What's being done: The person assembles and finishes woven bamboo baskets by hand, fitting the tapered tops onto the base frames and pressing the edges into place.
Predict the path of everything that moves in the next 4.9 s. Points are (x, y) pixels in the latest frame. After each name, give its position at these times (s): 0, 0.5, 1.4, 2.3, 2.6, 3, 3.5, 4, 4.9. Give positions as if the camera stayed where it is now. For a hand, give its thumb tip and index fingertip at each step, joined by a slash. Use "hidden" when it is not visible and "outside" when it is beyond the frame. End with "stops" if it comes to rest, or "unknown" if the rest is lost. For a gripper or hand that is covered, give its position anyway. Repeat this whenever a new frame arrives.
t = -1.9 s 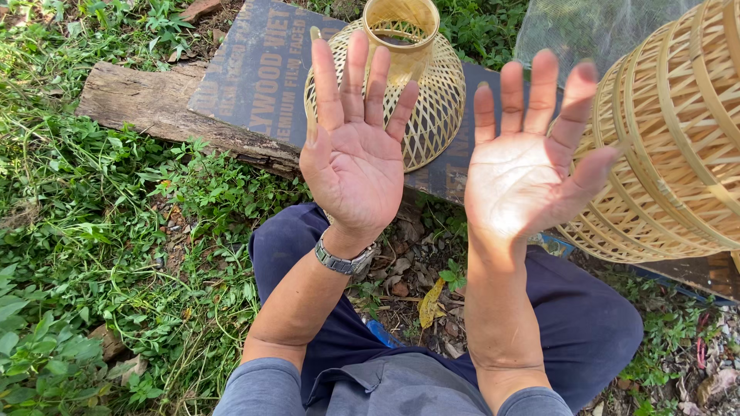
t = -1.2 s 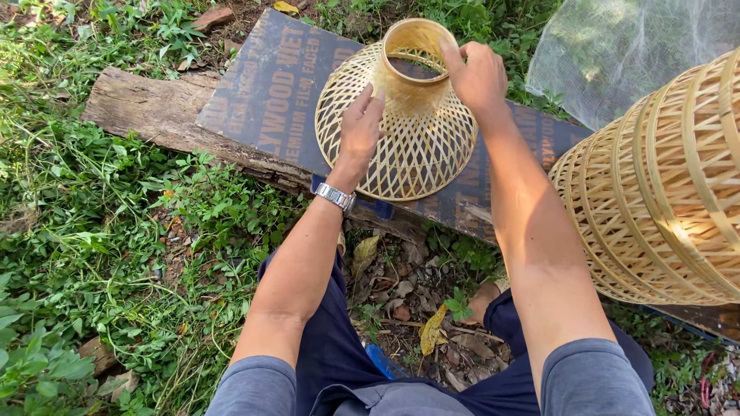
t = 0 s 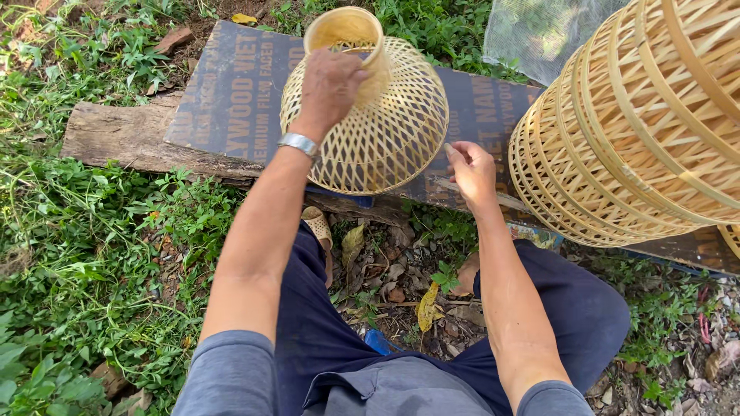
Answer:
woven bamboo funnel-shaped basket top: (364, 106) (383, 108) (382, 98) (400, 32) (412, 40) (416, 51) (417, 55) (414, 58) (253, 72)
left hand: (368, 74)/(354, 80) (334, 78)/(328, 70) (331, 72)/(323, 64) (230, 37)/(239, 19) (239, 38)/(248, 23) (243, 42)/(256, 23) (241, 43)/(251, 20) (242, 45)/(256, 28) (251, 24)/(243, 23)
right hand: (448, 147)/(449, 146) (438, 160)/(445, 146) (431, 158)/(432, 139) (487, 154)/(491, 149) (495, 145)/(496, 141) (512, 142)/(503, 124) (510, 157)/(504, 127) (504, 155)/(498, 133) (450, 181)/(454, 171)

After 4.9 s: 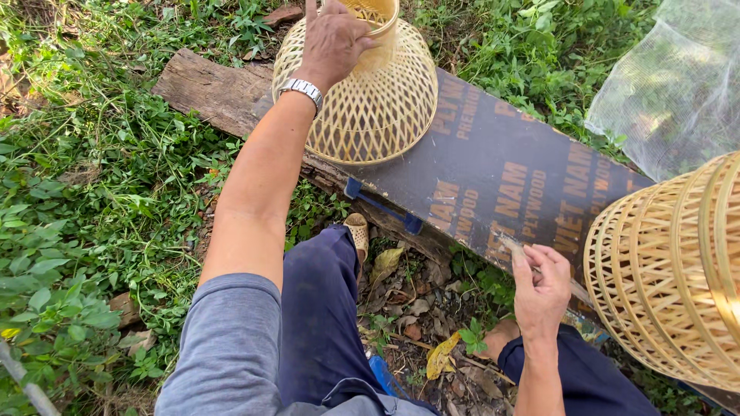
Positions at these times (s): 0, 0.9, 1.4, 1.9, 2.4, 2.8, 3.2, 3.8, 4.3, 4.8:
woven bamboo funnel-shaped basket top: hidden hidden hidden outside outside outside outside (523, 99) (540, 120) (547, 127)
left hand: (374, 43)/(366, 40) (346, 30)/(346, 15) (557, 257)/(582, 230) (484, 241)/(496, 216) (469, 238)/(476, 211) (468, 239)/(476, 212) (503, 234)/(504, 203) (401, 135)/(434, 124) (426, 117)/(439, 106) (438, 109)/(447, 97)
right hand: (517, 258)/(525, 248) (508, 259)/(515, 249) outside (723, 361)/outside (583, 322)/(596, 321) (563, 307)/(574, 307) (559, 286)/(570, 288) unknown

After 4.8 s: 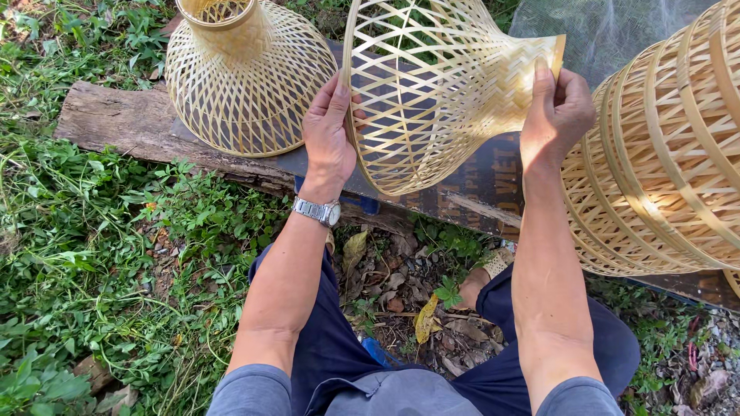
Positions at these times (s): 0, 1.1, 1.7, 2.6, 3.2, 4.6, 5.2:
woven bamboo funnel-shaped basket top: (445, 87) (442, 81) (438, 80) (435, 79) (430, 80) (437, 83) (438, 81)
left hand: (339, 89)/(345, 74) (355, 88)/(364, 75) (360, 92)/(368, 76) (354, 88)/(364, 74) (351, 86)/(361, 72) (355, 87)/(365, 71) (358, 88)/(367, 72)
right hand: (544, 66)/(548, 75) (400, 120)/(415, 120) (399, 123)/(413, 116) (394, 125)/(409, 121) (406, 135)/(416, 131) (396, 97)/(377, 78) (392, 107)/(395, 102)

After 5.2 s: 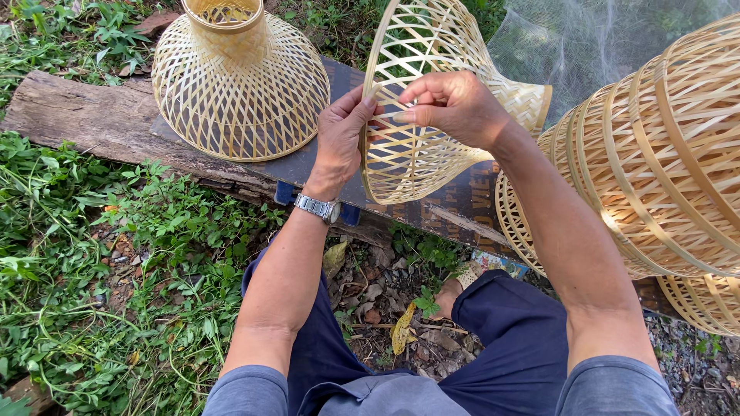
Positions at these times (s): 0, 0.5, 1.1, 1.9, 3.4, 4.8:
right hand: (404, 118)/(405, 114) (403, 118)/(405, 122) (418, 122)/(428, 122) (410, 128)/(421, 129) (391, 127)/(408, 130) (417, 119)/(433, 113)

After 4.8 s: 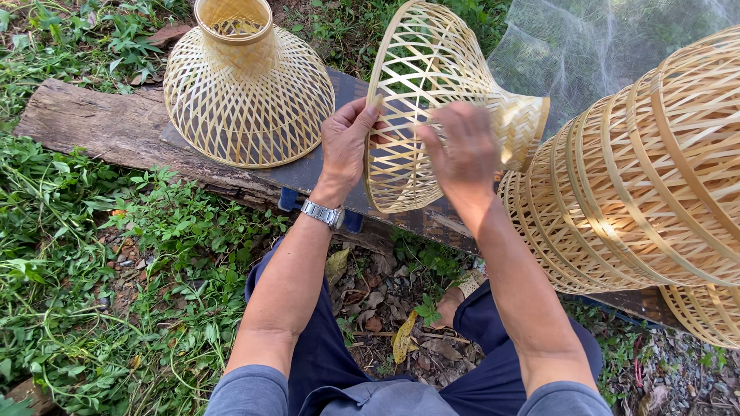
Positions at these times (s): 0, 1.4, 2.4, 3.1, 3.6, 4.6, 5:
left hand: (374, 106)/(383, 103) (366, 113)/(367, 101) (375, 121)/(372, 113) (390, 132)/(383, 112) (368, 113)/(377, 110) (363, 125)/(370, 120) (380, 131)/(379, 110)
right hand: (421, 126)/(437, 121) (499, 122)/(533, 99) (499, 122)/(531, 100) (498, 123)/(531, 100) (488, 132)/(527, 104) (491, 136)/(530, 113) (494, 133)/(534, 112)

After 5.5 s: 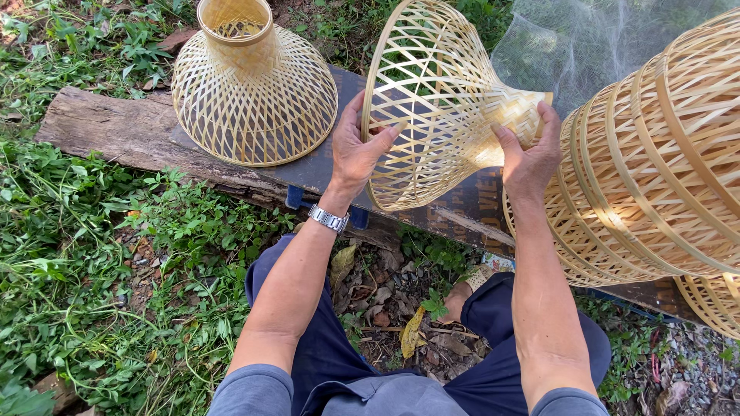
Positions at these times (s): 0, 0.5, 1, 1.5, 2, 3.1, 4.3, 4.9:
woven bamboo funnel-shaped basket top: (445, 107) (446, 107) (432, 109) (422, 105) (420, 100) (420, 100) (405, 94) (407, 94)
left hand: (395, 130)/(372, 91) (390, 127)/(376, 97) (365, 122)/(401, 114) (356, 128)/(391, 115) (365, 129)/(403, 120) (362, 127)/(400, 120) (347, 123)/(382, 117) (347, 122)/(379, 118)
right hand: (497, 128)/(536, 106) (498, 128)/(545, 102) (496, 72)/(523, 41) (413, 158)/(440, 141) (392, 168)/(432, 146) (393, 168)/(428, 149) (385, 169)/(423, 139) (383, 170)/(422, 143)

